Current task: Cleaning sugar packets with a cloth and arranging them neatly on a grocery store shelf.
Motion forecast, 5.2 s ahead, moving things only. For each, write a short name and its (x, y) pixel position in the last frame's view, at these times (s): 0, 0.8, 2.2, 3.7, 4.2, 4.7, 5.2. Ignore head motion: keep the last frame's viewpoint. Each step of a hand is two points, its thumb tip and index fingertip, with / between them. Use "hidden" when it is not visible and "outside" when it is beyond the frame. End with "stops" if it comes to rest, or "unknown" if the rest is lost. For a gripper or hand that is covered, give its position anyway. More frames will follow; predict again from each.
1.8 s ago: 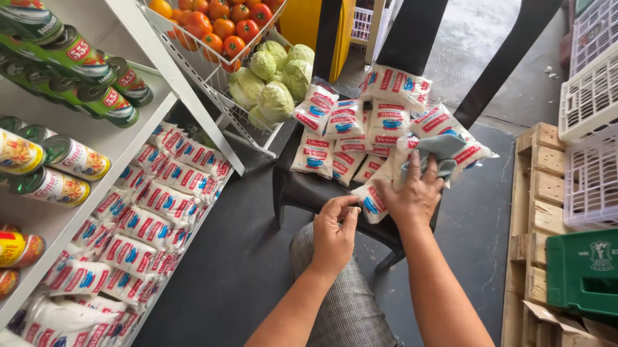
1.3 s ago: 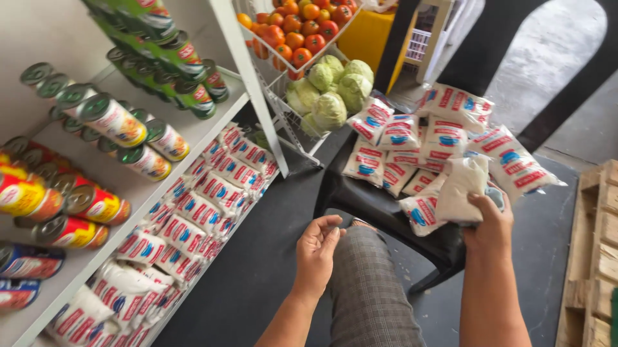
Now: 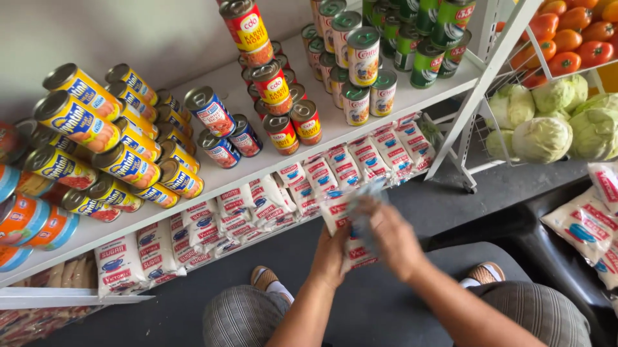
light blue cloth: (365, 214) (366, 249) (354, 271) (357, 250) (359, 248) stops
white sugar packet with red and blue label: (346, 229) (326, 222) (326, 240) (297, 183) (294, 182) (293, 177) (296, 181)
left hand: (347, 228)/(348, 216) (330, 225)/(318, 210) (306, 230)/(308, 224) (291, 171)/(287, 171) (311, 196)/(311, 185) (306, 192)/(307, 176) (296, 193)/(297, 169)
right hand: (377, 217)/(362, 202) (350, 252)/(352, 236) (353, 261)/(340, 239) (367, 265)/(352, 242) (376, 266)/(355, 244) stops

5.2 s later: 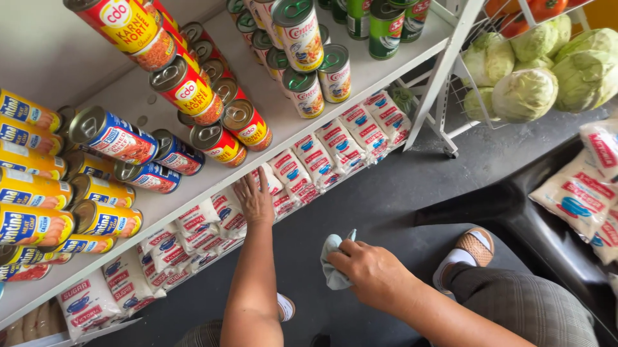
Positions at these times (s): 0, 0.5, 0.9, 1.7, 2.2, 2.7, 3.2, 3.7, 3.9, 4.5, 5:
light blue cloth: (336, 261) outside outside (489, 149) (397, 168) (359, 204) (348, 210) (314, 177) (318, 185) (381, 152) outside
white sugar packet with red and blue label: (602, 147) (602, 147) (603, 133) (451, 200) (365, 219) (328, 213) (312, 202) (282, 168) (280, 171) (286, 172) (286, 172)
white sugar packet with red and blue label: (576, 196) (576, 196) (576, 196) (576, 196) (576, 196) (576, 196) (576, 196) (576, 196) (576, 196) (576, 196) (584, 180)
left hand: (266, 193)/(261, 168) (508, 186)/(487, 173) (585, 138)/(552, 133) (421, 220)/(408, 201) (320, 236)/(299, 188) (320, 204)/(323, 202) (312, 195)/(301, 193) (290, 169)/(275, 161) (305, 170)/(290, 163) (352, 183)/(341, 171) (587, 218)/(559, 163)
right hand: (356, 280)/(333, 259) outside outside (480, 154)/(463, 130) (360, 187)/(385, 164) (351, 208)/(357, 214) (336, 210)/(342, 210) (301, 180)/(313, 177) (306, 183)/(319, 180) (395, 144)/(399, 136) outside

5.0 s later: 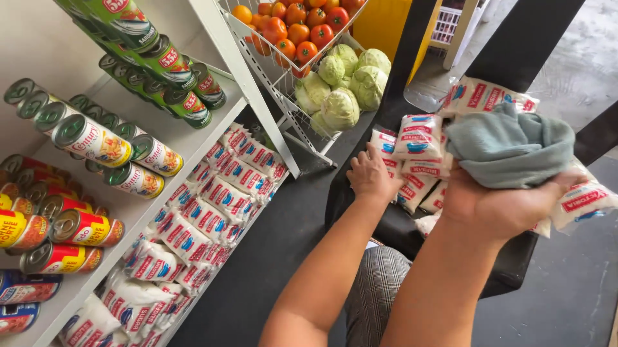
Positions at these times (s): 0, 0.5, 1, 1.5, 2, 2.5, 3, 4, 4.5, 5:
light blue cloth: (509, 147) (374, 139) (215, 233) (172, 306) (240, 234) (209, 276) (226, 259) (288, 264) (293, 263) (266, 223)
white sugar packet with red and blue label: (385, 151) (314, 175) (222, 277) (230, 315) (217, 296) (183, 296) (206, 282) (261, 169) (266, 163) (263, 159)
left hand: (403, 176)/(368, 146) (314, 196)/(301, 178) (236, 295)/(207, 260) (233, 318)/(218, 302) (220, 315)/(214, 299) (166, 312)/(169, 293) (186, 301)/(179, 284) (257, 162)/(248, 164) (284, 171)/(265, 152) (274, 161)/(264, 150)
right hand: (577, 174)/(544, 124) (400, 138)/(375, 129) (206, 258)/(214, 219) (182, 335)/(163, 310) (245, 222)/(235, 226) (214, 291)/(212, 277) (220, 250)/(223, 256) (298, 269)/(300, 256) (312, 263)/(309, 255) (274, 230)/(268, 216)

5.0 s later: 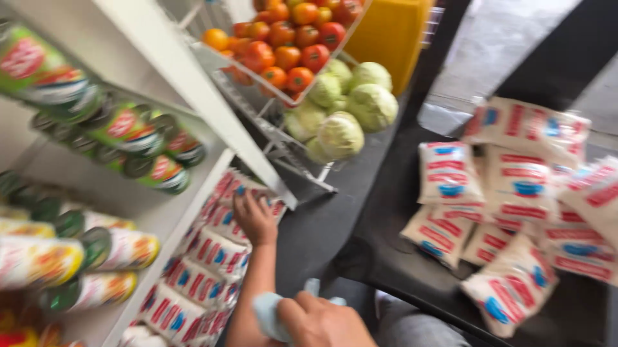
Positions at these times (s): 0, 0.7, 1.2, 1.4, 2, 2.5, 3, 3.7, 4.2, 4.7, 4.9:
light blue cloth: (273, 313) (364, 303) (260, 294) (243, 324) outside outside outside outside outside outside (295, 344)
white sugar packet with red and blue label: (449, 173) (437, 172) outside outside outside outside outside outside outside (235, 249) (238, 231)
left hand: (267, 201)/(254, 192) (424, 175)/(404, 164) (294, 337)/(266, 315) outside outside outside outside outside outside (241, 258)/(232, 259) (237, 227)/(211, 234)
right hand: (286, 322)/(275, 303) (342, 334)/(359, 298) (264, 332)/(259, 285) (243, 327)/(237, 306) outside outside outside outside outside outside outside/(311, 345)

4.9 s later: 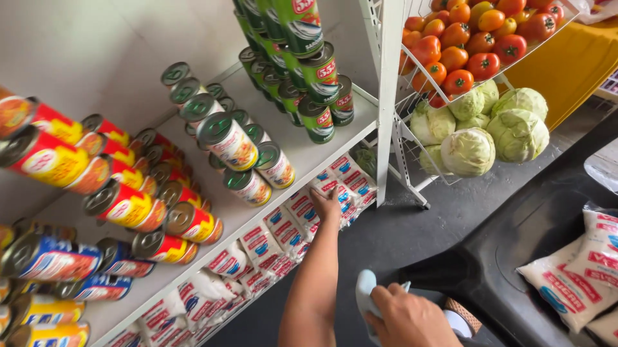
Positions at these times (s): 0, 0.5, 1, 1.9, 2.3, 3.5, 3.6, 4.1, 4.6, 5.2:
light blue cloth: (368, 294) (377, 272) (551, 264) (458, 251) (327, 288) (299, 339) (313, 326) (316, 296) (342, 292) (328, 238)
white sugar packet with red and blue label: (601, 246) (601, 246) outside (421, 271) (288, 334) (247, 338) (257, 339) (301, 314) (317, 251) (325, 210)
left hand: (336, 189)/(312, 186) (362, 196)/(341, 178) (592, 282)/(610, 237) (428, 341)/(437, 315) (286, 338)/(278, 311) outside/(220, 325) outside/(217, 323) (268, 308)/(265, 301) (296, 243)/(289, 244) (328, 207)/(316, 189)
right hand: (375, 320)/(382, 302) (381, 294)/(387, 274) (542, 278)/(568, 256) (435, 262)/(410, 238) (321, 303)/(325, 279) outside/(290, 330) (317, 333)/(308, 321) (326, 296)/(318, 281) (331, 276)/(332, 269) (328, 225)/(330, 220)

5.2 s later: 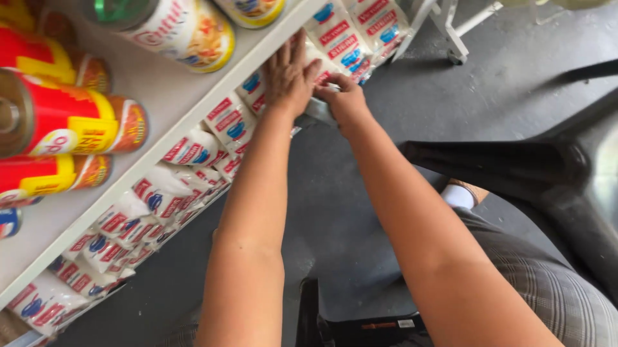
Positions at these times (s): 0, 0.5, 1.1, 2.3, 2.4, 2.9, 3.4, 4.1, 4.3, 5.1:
light blue cloth: (320, 109) (344, 85) outside (315, 217) (313, 228) (311, 235) (334, 238) (354, 227) (292, 251) (309, 252)
white sugar packet with red and blue label: (314, 66) (296, 44) (297, 67) stops
white sugar packet with red and blue label: outside outside outside (312, 335) (282, 298) (270, 246) (319, 319) (280, 320) (248, 282) (244, 259)
left hand: (320, 61)/(300, 29) (371, 51)/(337, 30) outside/(617, 179) (308, 304)/(294, 308) (258, 291)/(246, 293) (221, 230)/(231, 209) (338, 308)/(278, 233) (295, 312)/(231, 233) (231, 256)/(207, 219) (193, 249)/(186, 238)
right hand: (319, 90)/(323, 81) (361, 57)/(360, 59) outside (309, 233)/(308, 195) (296, 243)/(299, 203) (305, 231)/(314, 224) (311, 245)/(324, 222) (322, 224)/(333, 229) (273, 272)/(281, 238) (316, 246)/(289, 230)

